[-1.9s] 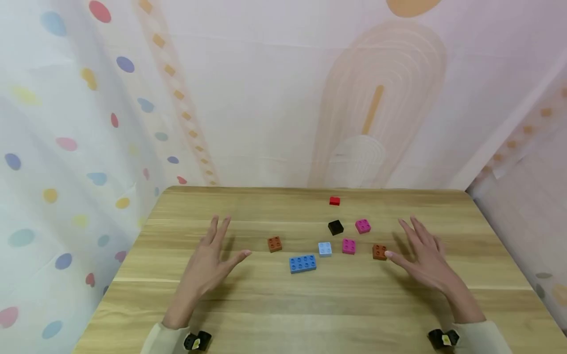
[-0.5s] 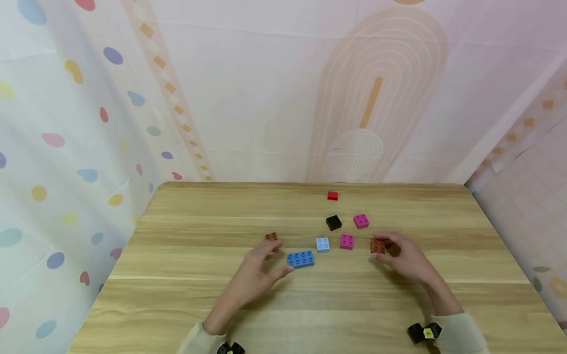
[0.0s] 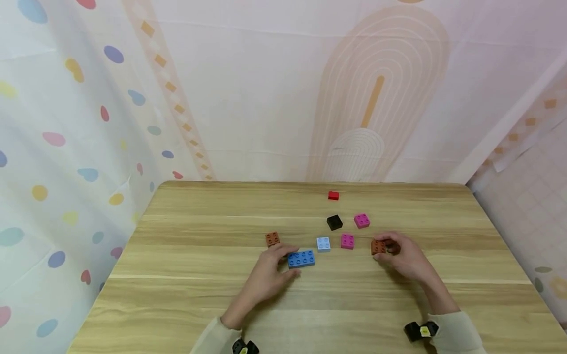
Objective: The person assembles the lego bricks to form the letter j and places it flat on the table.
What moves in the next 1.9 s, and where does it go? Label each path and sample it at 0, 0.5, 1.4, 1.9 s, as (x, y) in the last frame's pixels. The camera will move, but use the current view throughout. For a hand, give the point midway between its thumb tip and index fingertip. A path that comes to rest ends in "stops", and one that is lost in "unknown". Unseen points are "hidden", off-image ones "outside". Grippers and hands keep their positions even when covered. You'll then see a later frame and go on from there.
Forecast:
brown square lego brick: (378, 247) (377, 247) (367, 247) (357, 247)
right hand: (359, 246) (360, 246) (350, 245) (339, 246)

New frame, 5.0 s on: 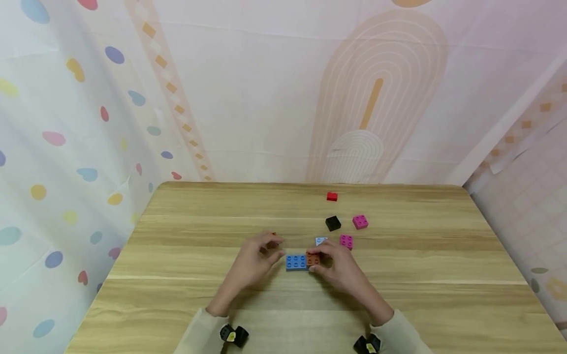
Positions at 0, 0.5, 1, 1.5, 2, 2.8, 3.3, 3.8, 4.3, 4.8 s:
brown square lego brick: (272, 237) (271, 240) (272, 241) (275, 247) (279, 252) (283, 256) (286, 259) stops
left hand: (272, 247) (261, 238) (261, 240) (263, 247) (268, 252) (272, 257) (275, 260) (275, 261) (276, 262) (281, 261)

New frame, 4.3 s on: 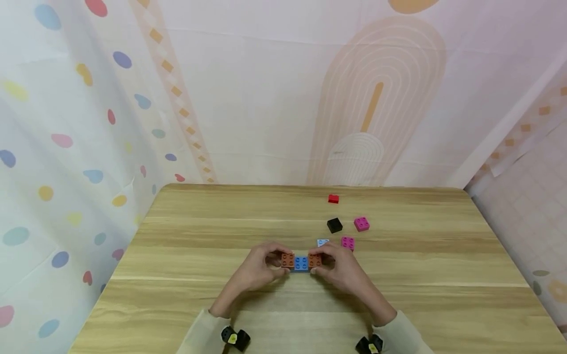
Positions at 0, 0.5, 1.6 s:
right hand: (297, 261) (297, 261) (309, 244)

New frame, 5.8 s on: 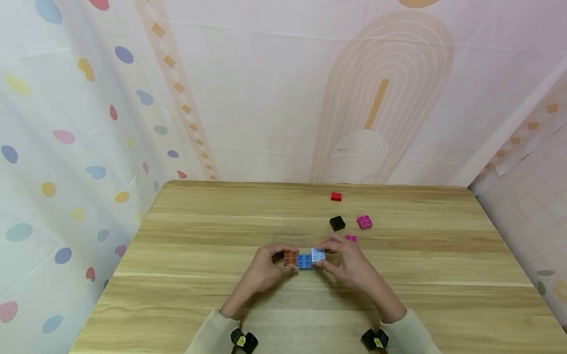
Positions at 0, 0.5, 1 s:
right hand: (301, 256) (307, 250) (323, 240)

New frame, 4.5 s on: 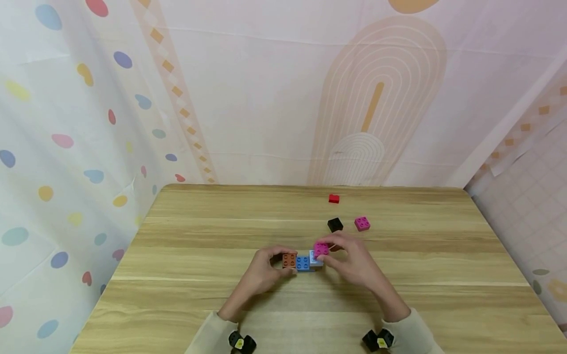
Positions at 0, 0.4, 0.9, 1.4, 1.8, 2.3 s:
right hand: (304, 250) (300, 252) (299, 253) (299, 253) (301, 250) (312, 238)

